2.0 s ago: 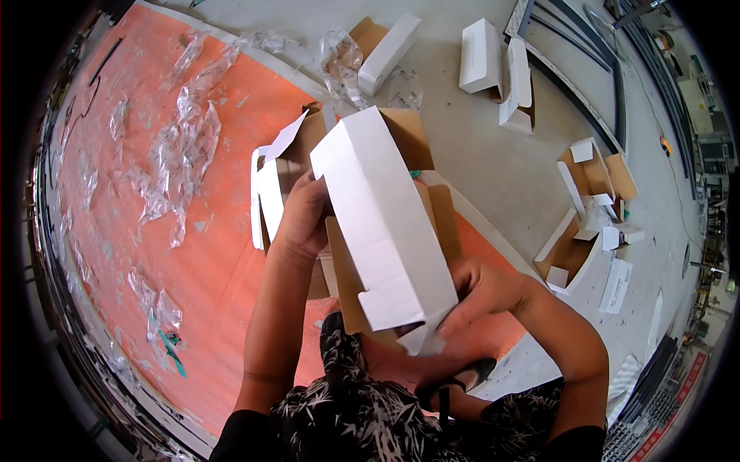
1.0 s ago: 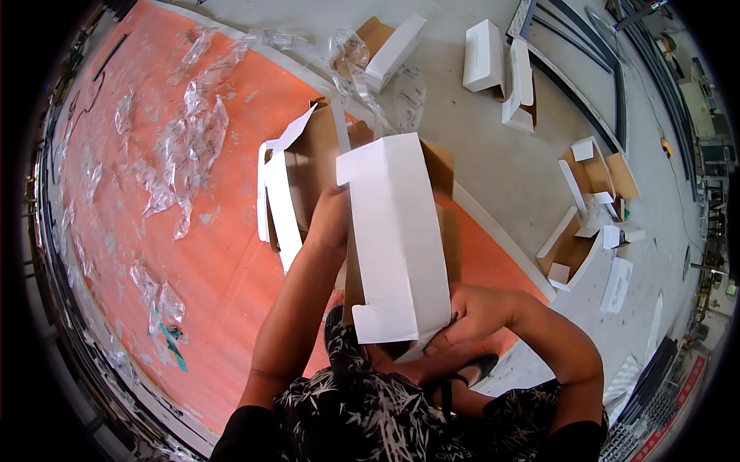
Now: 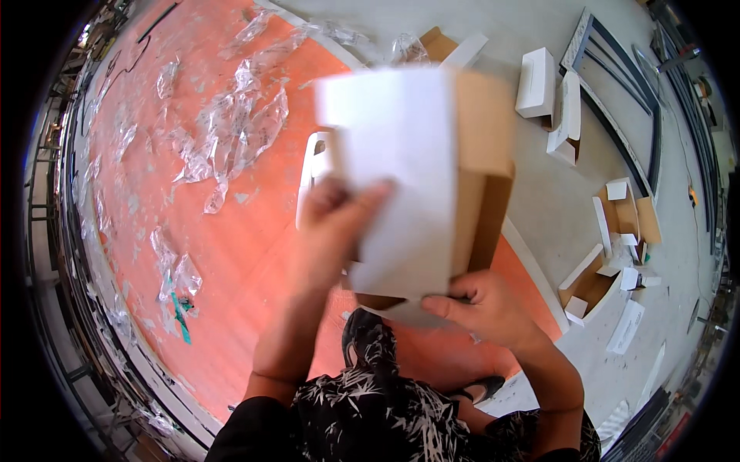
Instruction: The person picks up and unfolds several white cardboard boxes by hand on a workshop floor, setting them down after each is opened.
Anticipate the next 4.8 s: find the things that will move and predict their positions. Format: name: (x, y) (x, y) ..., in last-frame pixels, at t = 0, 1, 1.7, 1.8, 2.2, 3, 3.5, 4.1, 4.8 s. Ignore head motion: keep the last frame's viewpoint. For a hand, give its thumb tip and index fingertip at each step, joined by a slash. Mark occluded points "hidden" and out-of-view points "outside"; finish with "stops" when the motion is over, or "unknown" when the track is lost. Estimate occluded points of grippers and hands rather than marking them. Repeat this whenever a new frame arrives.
white cardboard box: (414, 187) (396, 193) (400, 192) (396, 194) (403, 198) (413, 221) stops
white cardboard box: (451, 49) (451, 49) (463, 69) (505, 75) (646, 213) (623, 299) (607, 264) (584, 292) (604, 336)
left hand: (378, 183)/(379, 178) (427, 202)/(424, 177) (430, 207)/(427, 177) (424, 204)/(424, 174) (422, 181)/(425, 160) (568, 293)/(566, 259) (548, 275)/(541, 223) (533, 260)/(523, 228) (556, 299)/(554, 260)
right hand: (428, 310)/(431, 302) (413, 258)/(410, 235) (488, 104)/(492, 109) (537, 126)/(538, 125) (611, 272)/(622, 253) (559, 321)/(575, 278) (541, 292)/(557, 274) (541, 285)/(559, 260) (550, 311)/(585, 265)

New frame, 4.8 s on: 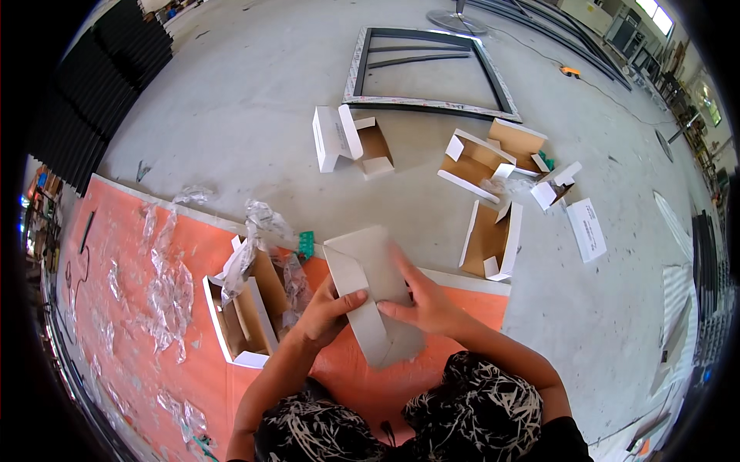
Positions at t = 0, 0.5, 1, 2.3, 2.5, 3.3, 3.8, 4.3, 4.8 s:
white cardboard box: (372, 296) (363, 269) (371, 286) (392, 216) (401, 202) (387, 233) (415, 205) (356, 246) (391, 296)
left hand: (362, 292)/(364, 264) (374, 281)/(342, 257) (353, 293)/(345, 279) (247, 253)/(255, 242) (265, 256)/(283, 246) (254, 269)/(232, 261) (272, 270)/(275, 273) (277, 281)/(345, 268) (380, 348)/(374, 291)
right hand: (385, 302)/(392, 246) (386, 294)/(393, 249) (378, 310)/(384, 251) (454, 230)/(442, 229) (449, 232)/(432, 230) (446, 236)/(437, 224) (454, 234)/(445, 226) (411, 270)/(399, 258) (403, 283)/(400, 271)

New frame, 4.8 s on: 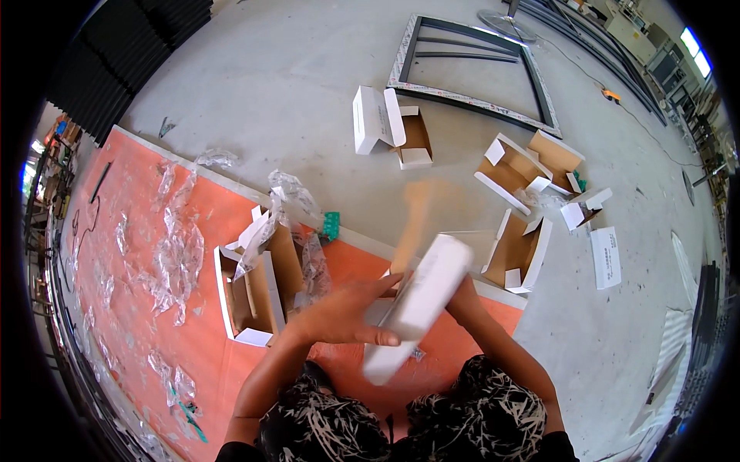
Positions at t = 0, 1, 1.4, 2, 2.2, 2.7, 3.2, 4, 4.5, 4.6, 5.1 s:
white cardboard box: (416, 295) (365, 304) (351, 306) (381, 307) (403, 292) (283, 267) (299, 289) (286, 276) (282, 274) (278, 275) (265, 281)
white cardboard box: (517, 252) (517, 252) (517, 252) (517, 252) (517, 252) (517, 252) (517, 252) (517, 252) (516, 251) (518, 252) (495, 224)
left hand: (399, 348)/(399, 286) (347, 284)/(314, 227) (347, 283)/(336, 252) (235, 278)/(240, 261) (247, 309)/(232, 294) (319, 293)/(305, 273) (271, 338)/(266, 325) (299, 277)/(279, 255) (283, 266)/(267, 248) (277, 257)/(263, 240) (266, 237)/(263, 227)
right hand: (427, 281)/(424, 268) (404, 302)/(400, 281) (370, 326)/(370, 282) (426, 254)/(428, 256) (449, 219)/(445, 220) (287, 193)/(288, 200) (312, 237)/(327, 242) (302, 256)/(313, 254) (526, 261)/(545, 259) (525, 261)/(538, 262) (509, 247)/(507, 236)

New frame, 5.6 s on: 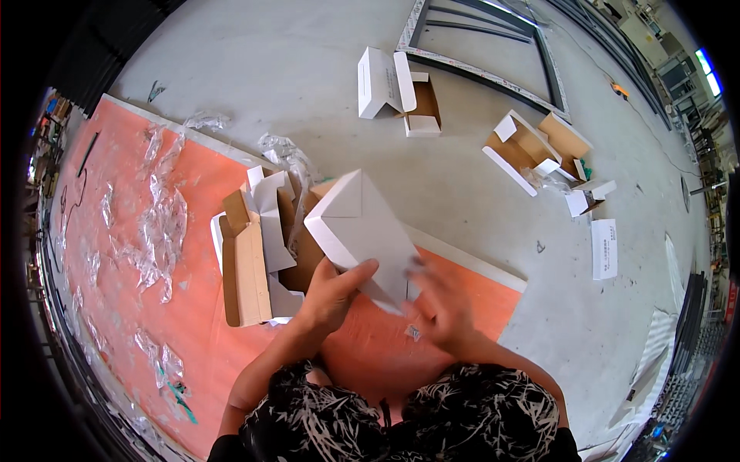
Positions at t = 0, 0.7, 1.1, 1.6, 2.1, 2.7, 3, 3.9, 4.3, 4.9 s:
white cardboard box: (361, 237) (383, 309) (395, 295) (384, 267) (382, 274) (396, 280) (402, 286) (393, 281) (404, 282) (400, 284)
left hand: (374, 263)/(374, 244) (362, 335)/(378, 285) (378, 318)/(391, 294) (390, 278)/(353, 237) (381, 292)/(373, 249) (369, 292)/(364, 266) (373, 300)/(384, 284) (357, 254)/(359, 213) (357, 244)/(353, 238) (343, 246)/(378, 247)
right hand: (406, 302)/(411, 266) (401, 338)/(401, 277) (403, 308)/(413, 262) (402, 283)/(417, 247) (398, 296)/(409, 242) (413, 279)/(417, 252) (424, 280)/(421, 256) (423, 294)/(425, 289) (440, 277)/(443, 276) (456, 275)/(451, 262)

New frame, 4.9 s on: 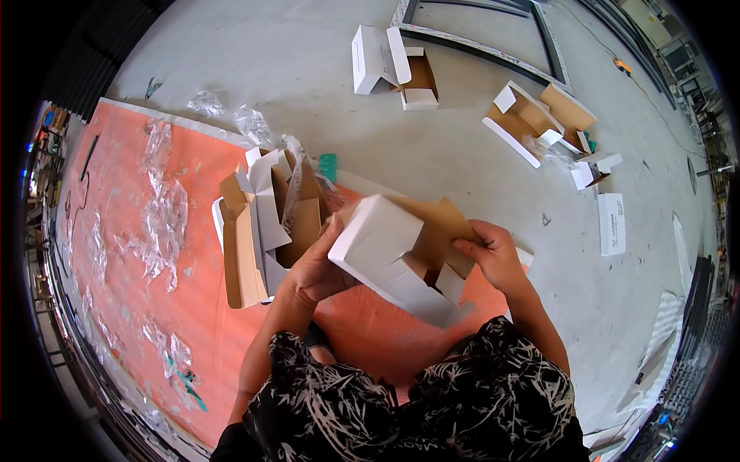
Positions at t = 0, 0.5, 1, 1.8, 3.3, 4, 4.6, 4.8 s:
white cardboard box: (399, 256) (426, 225) (399, 216) (384, 227) (162, 215) (268, 215) (271, 196) (273, 199)
left hand: (338, 218)/(375, 219) (370, 235)/(359, 213) (401, 250)/(378, 213) (382, 251)/(386, 232) (189, 235)/(194, 209) (312, 230)/(301, 206) stops
right hand: (457, 245)/(451, 233) (464, 228)/(462, 217) (442, 220)/(443, 206) (416, 270)/(428, 222) (327, 274)/(317, 230) (320, 236)/(329, 228) (427, 197)/(434, 193) (518, 202)/(523, 194)

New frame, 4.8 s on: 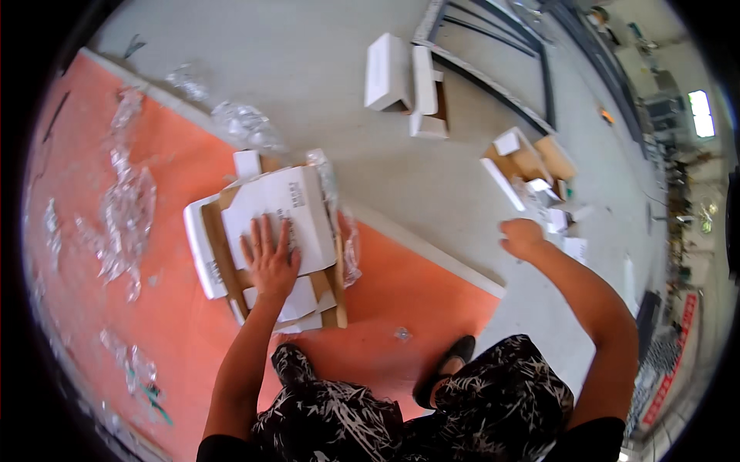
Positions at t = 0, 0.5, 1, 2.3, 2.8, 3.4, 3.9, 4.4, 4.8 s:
white cardboard box: (277, 225) (324, 227) stops
white cardboard box: (516, 165) (512, 164) (518, 169) (513, 230) (515, 241) (527, 254) (519, 244) (544, 249) (548, 251)
left hand: (294, 251)/(284, 221) (280, 270)/(269, 245) (280, 262)/(272, 260) (505, 229)/(471, 210) (468, 229)/(449, 204) (501, 254)/(485, 230) (485, 253)/(478, 235) (492, 265)/(497, 232) (493, 265)/(499, 225)
right hand: (504, 245)/(509, 237) (492, 192)/(499, 181) (501, 190)/(499, 188) (501, 226)/(481, 220) (514, 246)/(502, 242) (525, 240)/(509, 244) (515, 244)/(527, 234) (517, 250)/(542, 225) (531, 247)/(549, 225)

